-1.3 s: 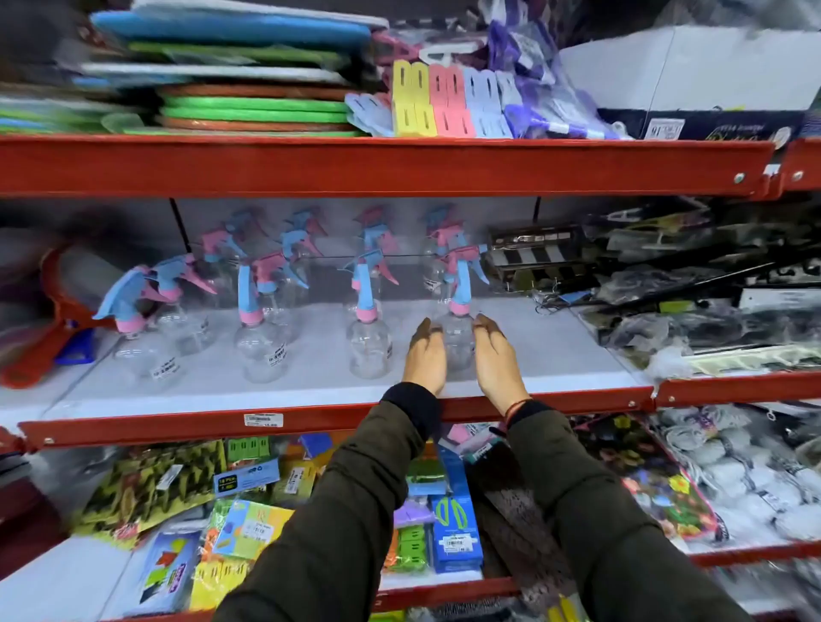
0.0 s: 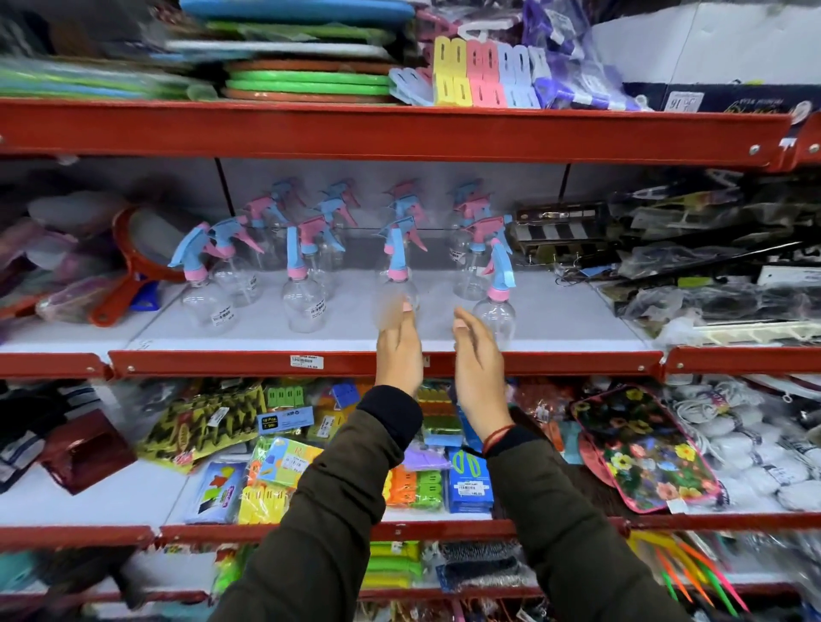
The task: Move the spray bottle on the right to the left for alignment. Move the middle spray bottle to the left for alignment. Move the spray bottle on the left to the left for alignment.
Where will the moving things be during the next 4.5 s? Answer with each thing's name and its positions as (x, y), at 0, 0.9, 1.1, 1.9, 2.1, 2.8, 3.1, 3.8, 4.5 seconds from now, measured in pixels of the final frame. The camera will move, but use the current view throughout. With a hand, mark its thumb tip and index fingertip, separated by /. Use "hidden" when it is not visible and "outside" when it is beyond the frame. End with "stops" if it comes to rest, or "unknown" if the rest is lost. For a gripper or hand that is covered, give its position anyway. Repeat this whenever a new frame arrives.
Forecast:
clear spray bottle with blue and pink head: (398, 285) (395, 308) stops
clear spray bottle with blue and pink head: (301, 289) (301, 289) (301, 289) (299, 288) (294, 301) (299, 307) stops
clear spray bottle with blue and pink head: (204, 290) (204, 290) (204, 290) (204, 290) (204, 290) (204, 290) (204, 290) (193, 309) (194, 308)
left hand: (408, 307)/(426, 300) (379, 305)/(388, 305) (363, 300)/(369, 293) (272, 276)/(298, 287) (264, 292)/(283, 298) (186, 309)/(214, 301) (140, 292)/(154, 288) (145, 306)/(181, 307) (147, 300)/(175, 299)
right hand: (459, 325)/(453, 309) (410, 311)/(405, 308) (419, 308)/(423, 295) (305, 284)/(288, 290) (303, 296)/(288, 301) (215, 317)/(229, 303) (202, 294)/(214, 288) (193, 311)/(203, 304) (187, 316)/(208, 306)

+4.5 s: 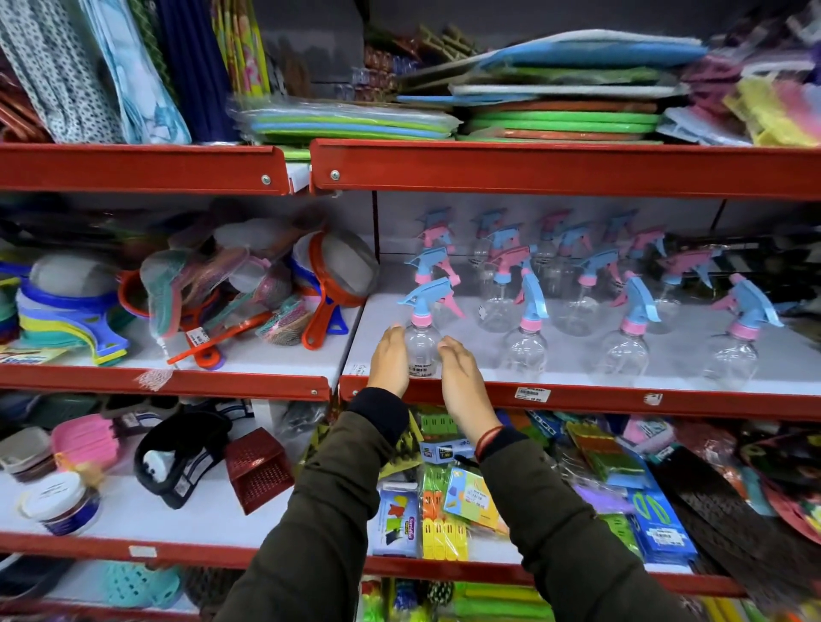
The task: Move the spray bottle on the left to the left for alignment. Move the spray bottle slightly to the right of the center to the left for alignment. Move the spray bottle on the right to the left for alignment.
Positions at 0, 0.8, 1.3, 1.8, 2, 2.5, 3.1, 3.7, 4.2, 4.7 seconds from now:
clear spray bottle with blue and pink head: (626, 342) (626, 342) (626, 342) (626, 342) (626, 342) (626, 342) (626, 342) (633, 340) (629, 341) (651, 343)
left hand: (399, 328)/(405, 326) (395, 337)/(390, 320) (510, 354)/(503, 337) (527, 331)/(523, 338) (514, 347)/(514, 342) (518, 326)/(520, 326) (625, 356)/(623, 339) (632, 336)/(611, 329) (621, 342)/(602, 334) (642, 349)/(617, 330)
right hand: (442, 346)/(442, 335) (465, 346)/(465, 327) (567, 340)/(558, 333) (570, 349)/(559, 339) (566, 343)/(550, 335) (558, 355)/(549, 343) (688, 365)/(673, 342) (678, 362)/(656, 347) (669, 357)/(648, 343) (704, 366)/(682, 345)

